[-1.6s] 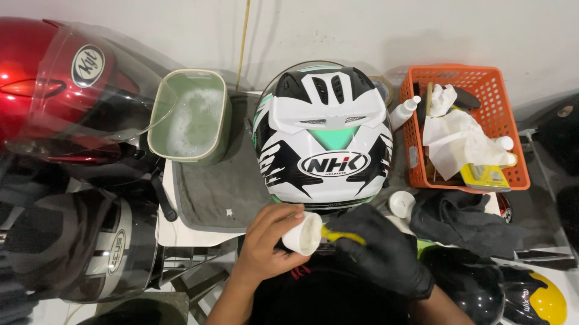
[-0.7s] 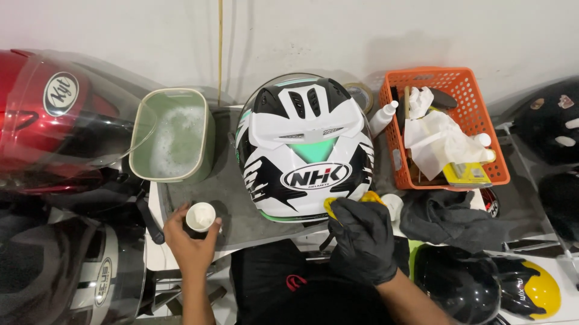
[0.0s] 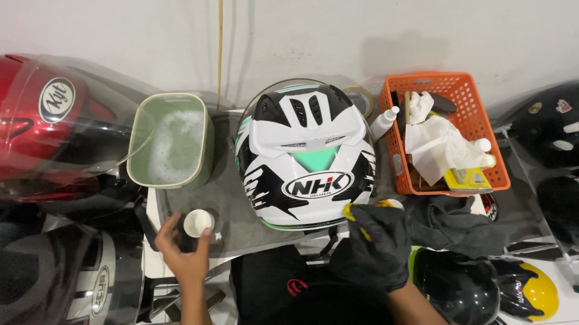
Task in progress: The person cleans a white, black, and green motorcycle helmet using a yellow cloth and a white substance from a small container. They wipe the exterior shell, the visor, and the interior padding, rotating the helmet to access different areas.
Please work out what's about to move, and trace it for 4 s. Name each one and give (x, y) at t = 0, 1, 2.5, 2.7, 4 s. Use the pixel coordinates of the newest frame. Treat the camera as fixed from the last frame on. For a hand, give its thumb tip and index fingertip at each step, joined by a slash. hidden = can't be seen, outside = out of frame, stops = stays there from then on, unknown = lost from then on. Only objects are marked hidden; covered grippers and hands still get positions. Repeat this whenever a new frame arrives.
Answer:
yellow cloth: (356, 220) (327, 231) (364, 229) (351, 232) (320, 240)
left hand: (207, 231)/(173, 217) (281, 193)/(289, 148) (276, 202)/(288, 151) stops
right hand: (354, 221)/(354, 209) (322, 229)/(322, 212) (358, 221)/(359, 207) (343, 226)/(346, 212) (313, 231)/(314, 225)

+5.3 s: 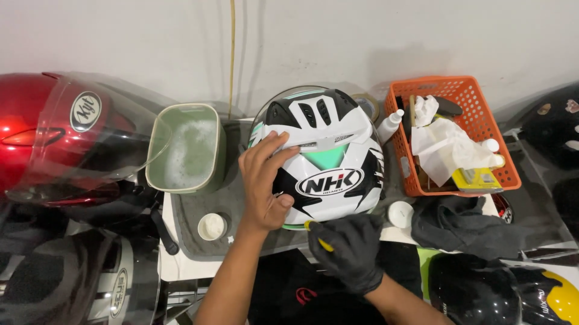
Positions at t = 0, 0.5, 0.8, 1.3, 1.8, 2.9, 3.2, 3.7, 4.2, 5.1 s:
yellow cloth: (322, 241) (326, 240) (321, 243) (327, 239) (325, 238) (308, 243) (319, 244) (323, 226) (334, 222) (339, 209)
left hand: (291, 196)/(299, 149) (294, 196)/(299, 149) (291, 198)/(300, 149) (282, 199)/(299, 148) (279, 190)/(301, 148) (277, 195)/(300, 149) (281, 200)/(300, 150) stops
right hand: (317, 231)/(315, 224) (318, 231)/(320, 225) (313, 236)/(314, 228) (319, 229)/(320, 224) (317, 231)/(319, 221) (303, 236)/(300, 228) (312, 239)/(306, 224) (316, 226)/(318, 209) (327, 221)/(331, 208) (337, 201)/(329, 187)

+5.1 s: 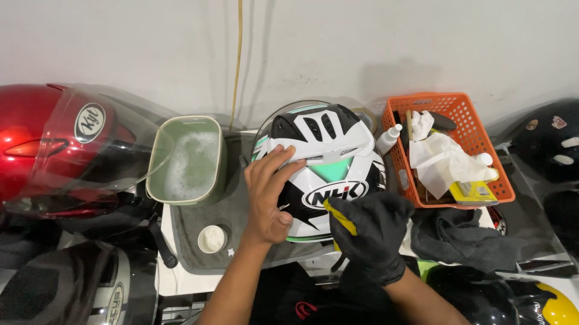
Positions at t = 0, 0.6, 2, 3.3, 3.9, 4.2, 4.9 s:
yellow cloth: (341, 220) (334, 227) (339, 229) (373, 218) (370, 233) (370, 230) (361, 234)
left hand: (288, 215)/(305, 162) (287, 218)/(305, 164) (284, 229)/(304, 163) (286, 219)/(307, 165) stops
right hand: (339, 212)/(332, 199) (330, 224)/(327, 204) (333, 227)/(325, 210) (370, 222)/(367, 200) (362, 230)/(370, 215) (367, 222)/(372, 209) (357, 225)/(359, 212)

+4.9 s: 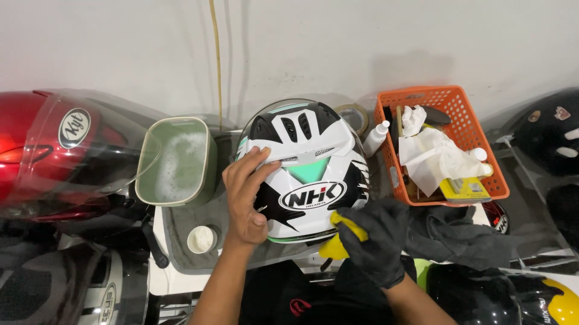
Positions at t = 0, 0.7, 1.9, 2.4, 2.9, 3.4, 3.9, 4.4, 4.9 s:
yellow cloth: (345, 232) (351, 225) (304, 250) (348, 239) (347, 239) (291, 254) (355, 236) (303, 250) (330, 229)
right hand: (341, 223)/(343, 210) (335, 226)/(352, 208) (303, 250)/(296, 235) (352, 228)/(358, 222) (343, 233)/(342, 216) (289, 246)/(284, 233) (351, 226)/(353, 211) (300, 247)/(292, 236) (324, 221)/(327, 209)

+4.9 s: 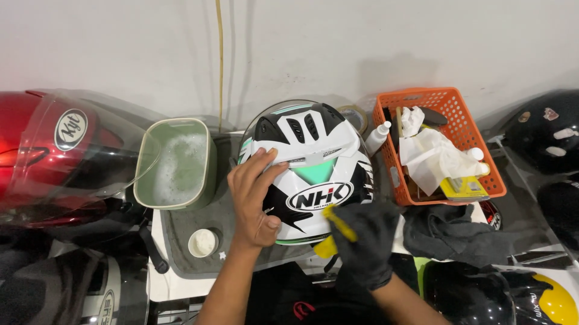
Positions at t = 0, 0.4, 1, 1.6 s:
yellow cloth: (338, 228) (330, 241) (328, 247) (356, 239)
right hand: (331, 221)/(335, 209) (330, 241)/(327, 224) (323, 249)/(322, 232) (355, 232)/(365, 221)

